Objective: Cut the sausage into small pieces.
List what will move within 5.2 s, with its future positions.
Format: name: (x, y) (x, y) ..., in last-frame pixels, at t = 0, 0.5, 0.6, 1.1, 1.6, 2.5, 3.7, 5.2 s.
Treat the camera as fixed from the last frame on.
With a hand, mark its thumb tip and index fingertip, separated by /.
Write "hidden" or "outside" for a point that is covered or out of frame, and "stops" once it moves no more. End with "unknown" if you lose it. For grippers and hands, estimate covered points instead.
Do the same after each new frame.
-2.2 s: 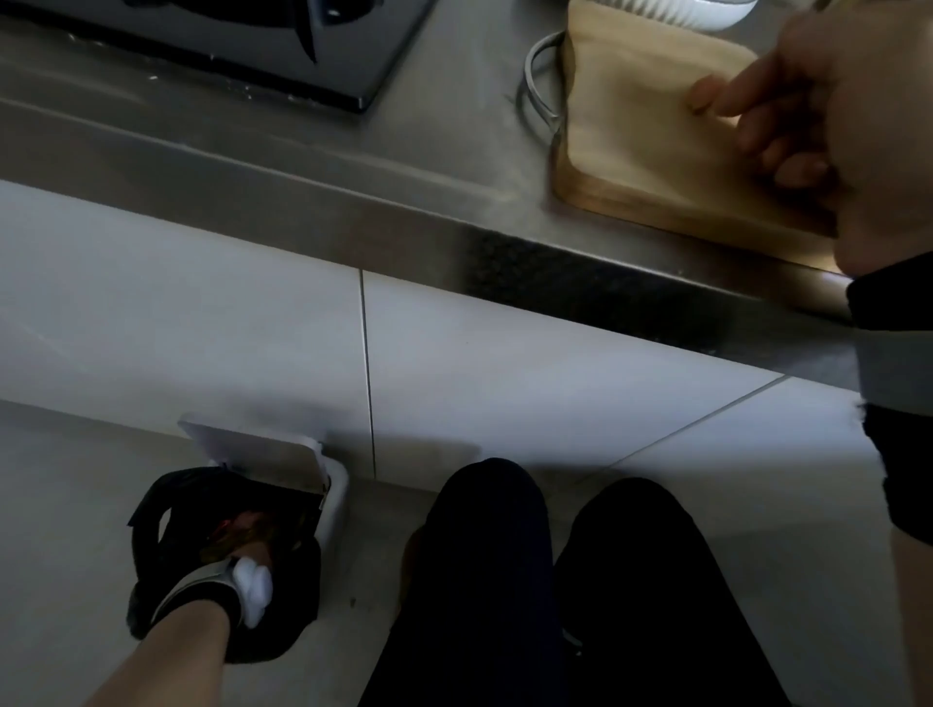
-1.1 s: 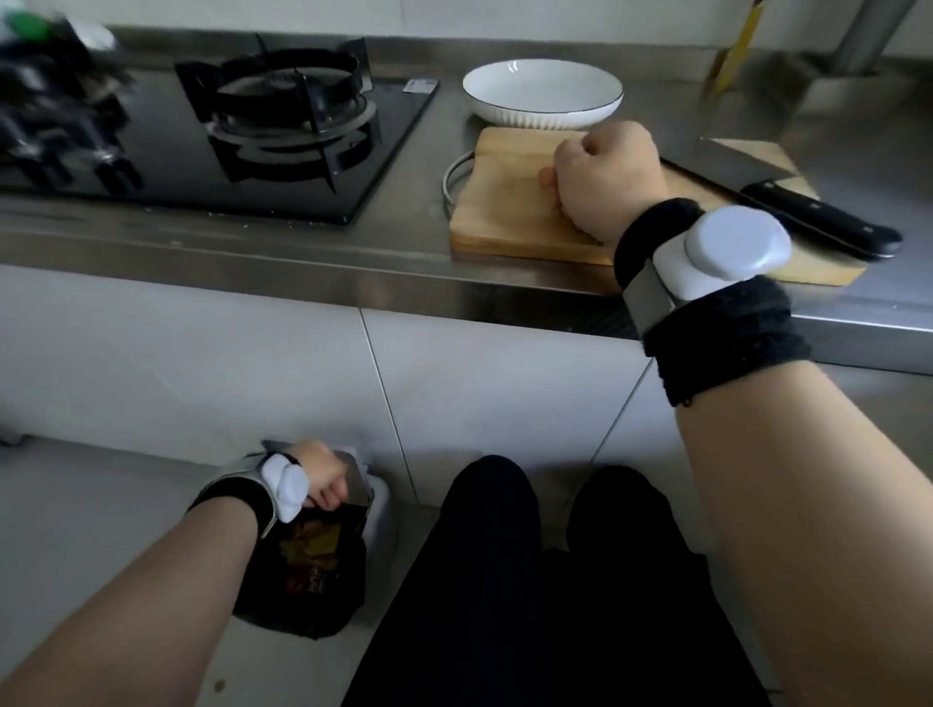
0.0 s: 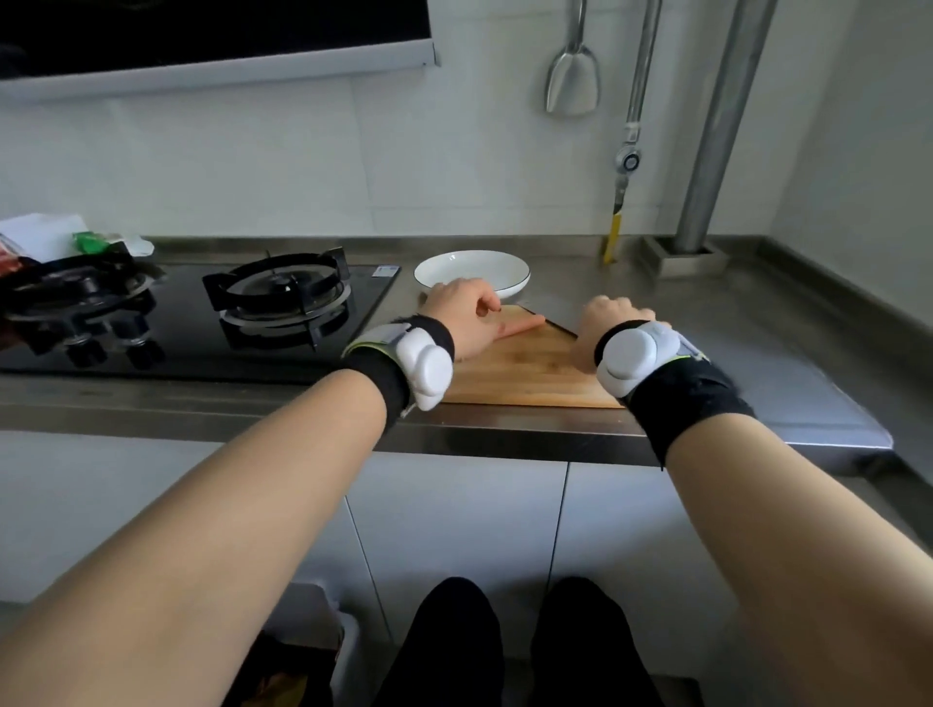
cleaver with black handle: (569, 324) (559, 280) (547, 297) (532, 305) (534, 308) (530, 299) (529, 302) (523, 309)
left hand: (510, 321)/(500, 318) (485, 325)/(500, 324) (480, 328)/(496, 325) (517, 324)/(508, 324) (520, 332)/(513, 332) (520, 336)/(520, 331) (516, 335)/(513, 331) (512, 334)/(508, 329)
right hand: (579, 348)/(599, 323) (605, 305)/(605, 300) (593, 307)/(593, 307) (568, 314)/(571, 316) (570, 316)/(572, 322) (557, 304)/(562, 311) (558, 308)/(562, 316) (554, 315)/(557, 323)

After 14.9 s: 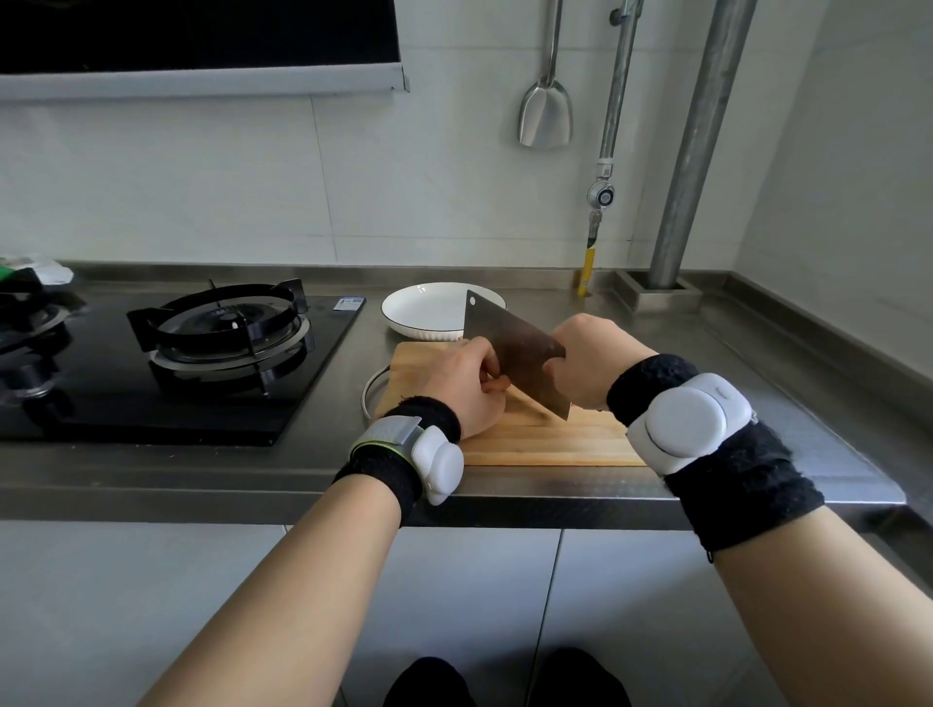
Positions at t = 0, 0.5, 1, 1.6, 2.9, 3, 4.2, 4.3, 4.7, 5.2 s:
cleaver with black handle: (518, 350) (516, 341) (512, 347) (509, 356) (508, 346) (505, 347) (503, 362) (505, 361) (509, 354) (497, 350)
left hand: (497, 379)/(495, 374) (499, 376)/(494, 370) (495, 382)/(497, 372) (492, 381)/(496, 373) (492, 382)/(490, 379) (485, 384)/(490, 379) (479, 390)/(484, 380) stops
right hand: (552, 360)/(558, 366) (553, 348)/(560, 355) (548, 352)/(555, 356) (545, 361)/(549, 365) (548, 351)/(557, 366) (543, 352)/(553, 366) (541, 368)/(543, 378) (541, 369)/(544, 378) (545, 359)/(550, 367) (534, 355)/(544, 365)

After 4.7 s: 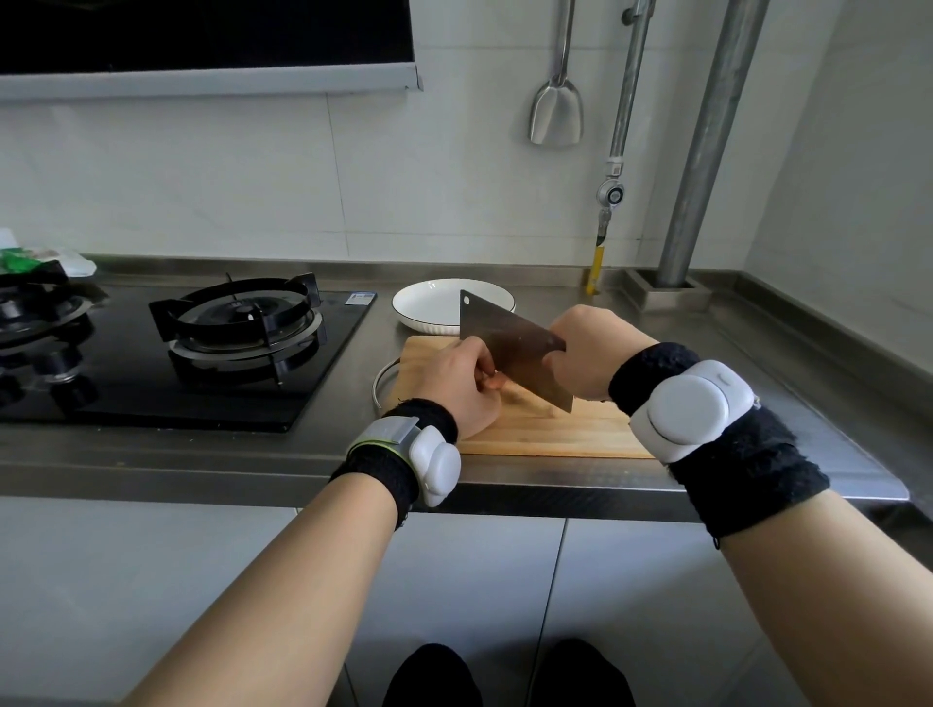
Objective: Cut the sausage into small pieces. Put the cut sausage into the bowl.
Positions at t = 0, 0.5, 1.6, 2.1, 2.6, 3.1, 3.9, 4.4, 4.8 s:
pink sausage: (494, 382) (494, 382) (490, 383) (492, 379) (493, 374) (534, 378) stops
cleaver with black handle: (516, 347) (505, 343) (506, 358) (519, 346) (532, 353) (537, 351) (560, 330) stops
left hand: (488, 379)/(489, 374) (486, 383)/(490, 374) (484, 383)/(488, 374) (481, 382)/(487, 370) (485, 377)/(486, 366) (479, 343)/(487, 340) (499, 276)/(554, 313) (500, 331)/(513, 315) (477, 349)/(508, 346)
right hand: (552, 352)/(556, 361) (541, 348)/(551, 358) (541, 364)/(545, 372) (557, 358)/(565, 373) (560, 374)/(557, 387) (561, 372)/(556, 386) (574, 356)/(567, 365) (578, 355)/(573, 367) (578, 357)/(575, 369)

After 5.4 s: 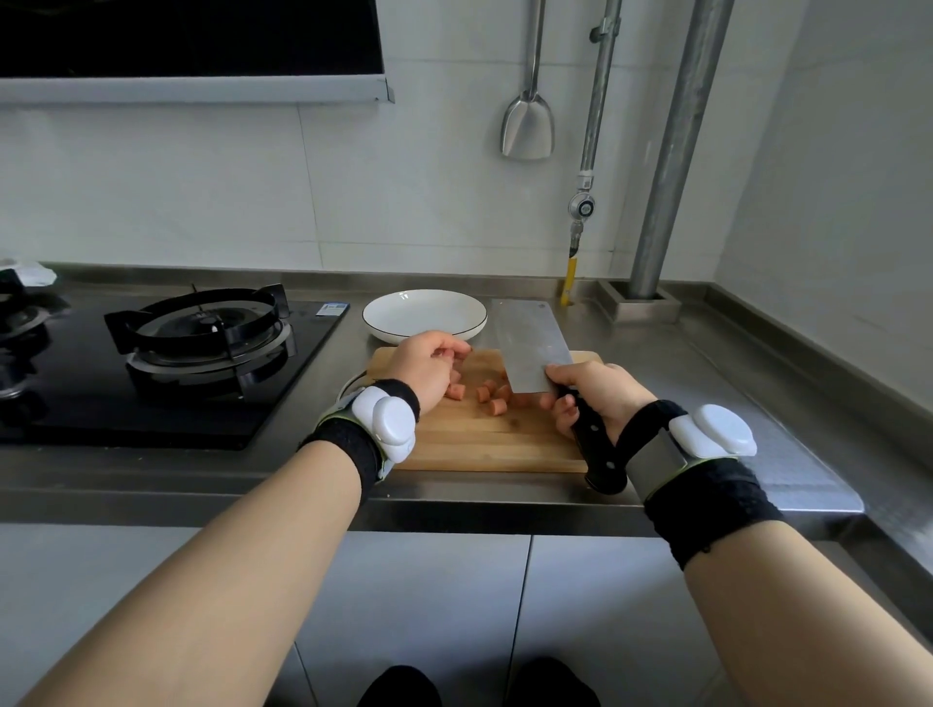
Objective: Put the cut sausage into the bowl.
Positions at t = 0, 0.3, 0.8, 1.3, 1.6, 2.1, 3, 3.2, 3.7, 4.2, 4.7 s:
pink sausage: (488, 395) (488, 395) (488, 395) (492, 390) (497, 394) (501, 398) (496, 397) (490, 394) (460, 392) (428, 380) (455, 348)
cleaver with black handle: (532, 348) (536, 347) (544, 346) (549, 347) (567, 360) (575, 391) (561, 399) (547, 400) (497, 398) (460, 400) (472, 360)
left hand: (443, 353)/(468, 353) (397, 299)/(438, 329) (434, 287)/(460, 336) (457, 297)/(485, 338) (494, 320)/(504, 348) (483, 316)/(506, 369) (499, 411)/(479, 368) (503, 410)/(481, 360) (461, 367)/(467, 358) (389, 298)/(436, 348) (473, 343)/(474, 318)
right hand: (544, 370)/(540, 383) (548, 369)/(543, 381) (551, 369)/(544, 379) (556, 367)/(549, 377) (579, 385)/(565, 390) (599, 415)/(590, 418) (588, 418)/(589, 421) (574, 422)/(577, 427) (515, 414)/(519, 420) (472, 405)/(465, 414) (472, 365)/(468, 376)

